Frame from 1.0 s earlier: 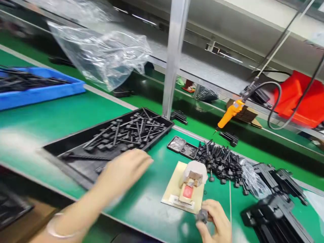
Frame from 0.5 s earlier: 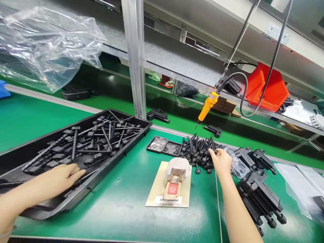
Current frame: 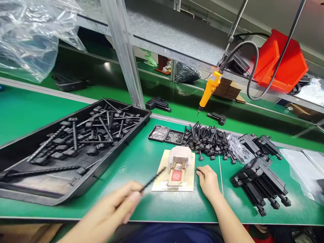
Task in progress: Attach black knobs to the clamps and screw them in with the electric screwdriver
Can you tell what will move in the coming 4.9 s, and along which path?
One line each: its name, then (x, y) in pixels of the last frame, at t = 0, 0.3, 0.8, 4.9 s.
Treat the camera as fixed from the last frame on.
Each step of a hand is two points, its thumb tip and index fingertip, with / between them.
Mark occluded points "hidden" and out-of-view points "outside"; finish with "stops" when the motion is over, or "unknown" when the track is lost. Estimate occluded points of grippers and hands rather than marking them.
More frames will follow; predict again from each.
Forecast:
black plastic clamp: (217, 118) (217, 118) (217, 118) (221, 113)
long black threaded knob: (145, 186) (183, 196) (187, 209) (219, 113)
right hand: (199, 171)/(195, 171) (198, 180)/(198, 182) (196, 207)/(199, 198) (225, 116)/(225, 114)

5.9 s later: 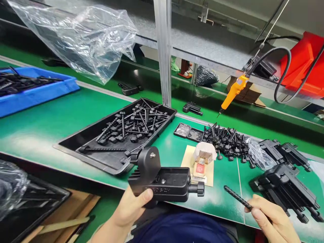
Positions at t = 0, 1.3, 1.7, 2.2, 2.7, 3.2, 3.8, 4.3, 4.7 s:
black plastic clamp: hidden (197, 206) (205, 208) (194, 204) (194, 204) (188, 199) (191, 202) (191, 206) (184, 203)
long black threaded knob: (241, 200) (219, 214) (222, 221) (229, 220) (227, 218) (222, 207) (222, 206) (216, 211) (217, 207)
right hand: (251, 212)/(242, 207) (236, 213)/(235, 224) (226, 242)/(222, 217) (248, 239)/(240, 221) outside/(239, 213) (249, 231)/(236, 197) (242, 219)/(235, 201) (238, 211)/(231, 221) (239, 220)/(235, 205)

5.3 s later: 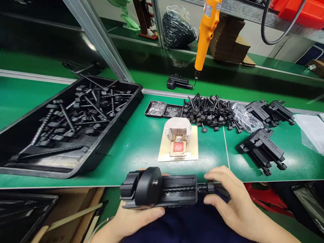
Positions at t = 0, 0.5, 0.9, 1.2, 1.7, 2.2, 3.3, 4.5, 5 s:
black plastic clamp: (159, 188) (161, 190) (160, 191) (160, 190) (160, 191) (161, 194) (153, 196) (183, 138) (186, 135)
long black threaded knob: (188, 189) (187, 191) (186, 192) (183, 190) (182, 190) (182, 194) (175, 186) hidden hidden
left hand: (156, 206)/(159, 176) (159, 210)/(160, 179) (160, 211)/(159, 179) (163, 208)/(160, 180) (162, 210)/(160, 179) (163, 213)/(160, 179) (154, 197)/(144, 174) (185, 149)/(185, 130) (185, 156)/(184, 137)
right hand: (208, 194)/(206, 178) (207, 194)/(201, 192) (200, 206)/(199, 184) (200, 196)/(200, 188) (202, 196)/(198, 188) (200, 199)/(197, 194) (196, 183)/(184, 177) (184, 138)/(183, 117) (146, 109)/(151, 110)

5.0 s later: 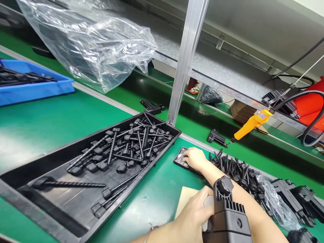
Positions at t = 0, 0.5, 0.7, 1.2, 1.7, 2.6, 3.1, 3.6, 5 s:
black plastic clamp: (228, 216) (231, 231) (232, 237) (232, 238) (233, 242) (235, 237) (233, 237) (232, 240) outside
small silver washer: hidden (187, 153) (214, 151) (245, 220) (241, 218) (242, 222) (238, 217) (236, 215) hidden
tiny black screw: hidden hidden hidden hidden hidden hidden (219, 159) (255, 222) (243, 226)
left hand: outside/(226, 219) outside/(229, 226) outside/(229, 226) (221, 241)/(228, 225) outside/(229, 224) outside/(226, 230) outside/(231, 225) outside/(227, 227) outside/(231, 226)
right hand: (181, 156)/(184, 158) (191, 143)/(190, 151) (213, 151)/(209, 153) (242, 220)/(242, 230) (246, 212)/(240, 220) (194, 165)/(196, 165) (218, 158)/(217, 165) (256, 220)/(253, 231) (243, 224)/(239, 234)

